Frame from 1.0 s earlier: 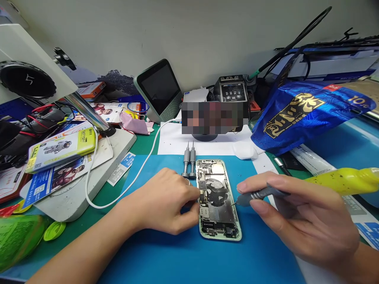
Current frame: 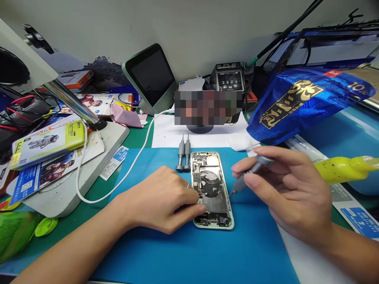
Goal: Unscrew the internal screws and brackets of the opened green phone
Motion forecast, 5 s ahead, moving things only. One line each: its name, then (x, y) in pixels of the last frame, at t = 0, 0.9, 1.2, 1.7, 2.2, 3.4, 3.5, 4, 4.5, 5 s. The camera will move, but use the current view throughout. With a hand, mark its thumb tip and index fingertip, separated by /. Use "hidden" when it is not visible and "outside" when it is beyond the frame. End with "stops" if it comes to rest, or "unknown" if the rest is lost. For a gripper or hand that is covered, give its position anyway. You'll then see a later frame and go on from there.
light gray precision screwdriver: (250, 174) (267, 153) (269, 150) (260, 155) hidden (238, 190) (240, 192) (229, 190) (234, 198) (229, 183)
left hand: (203, 208)/(179, 211) (168, 142)/(168, 156) (174, 147)/(171, 160) (179, 154)/(165, 170) (179, 159)/(163, 175) (225, 214)/(221, 214) (227, 213)/(221, 216) (221, 207)/(214, 202) (218, 194)/(207, 197) (212, 187)/(211, 178)
right hand: (247, 173)/(257, 151) (254, 157)/(282, 127) (258, 151)/(283, 124) (254, 159)/(271, 133) unknown

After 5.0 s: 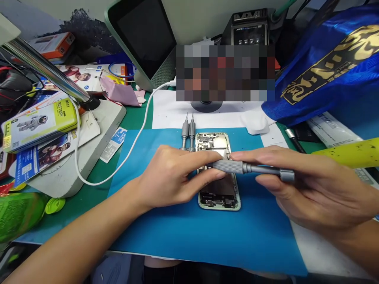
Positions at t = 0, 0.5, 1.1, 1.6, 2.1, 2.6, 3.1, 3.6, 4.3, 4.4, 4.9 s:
light gray precision screwdriver: (246, 168) (261, 212) (238, 171) (251, 173) (258, 145) (261, 128) (252, 120) stops
left hand: (224, 172)/(222, 162) (236, 191)/(228, 186) (231, 180)/(225, 173) (234, 181)/(222, 177) (233, 175)/(223, 159) (195, 150)/(188, 156) (177, 142)/(177, 149) (188, 147)/(174, 154) (180, 144)/(172, 150) (179, 144)/(170, 151) (174, 138)/(167, 145)
right hand: (252, 179)/(236, 158) (237, 231)/(254, 210) unknown

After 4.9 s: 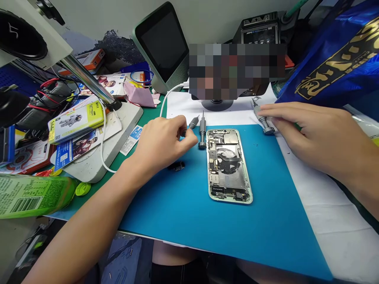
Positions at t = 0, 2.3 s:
light gray precision screwdriver: (262, 117) (234, 113)
dark gray precision screwdriver: (190, 129) (231, 164)
left hand: (186, 133)/(179, 139) (217, 215)/(217, 180)
right hand: (274, 117)/(256, 112) (228, 174)/(226, 152)

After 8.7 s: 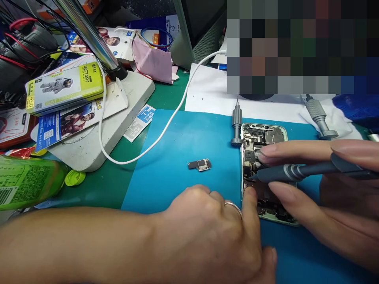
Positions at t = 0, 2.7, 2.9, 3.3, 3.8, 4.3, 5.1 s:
left hand: (276, 245)/(254, 190) (275, 242)/(249, 190) (268, 237)/(250, 190) (268, 230)/(251, 192) (255, 229)/(245, 191) (257, 225)/(246, 191) (263, 228)/(246, 193)
right hand: (270, 178)/(284, 150) (278, 179)/(341, 138) unknown

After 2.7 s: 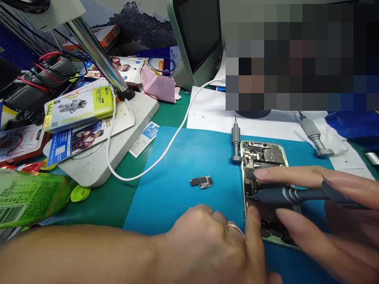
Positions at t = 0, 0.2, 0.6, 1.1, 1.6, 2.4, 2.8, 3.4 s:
left hand: (280, 269)/(251, 209) (273, 263)/(252, 209) (273, 254)/(253, 211) (261, 252)/(247, 210) (262, 248)/(248, 210) (268, 252)/(248, 212) (265, 252)/(243, 216) (266, 250)/(247, 214)

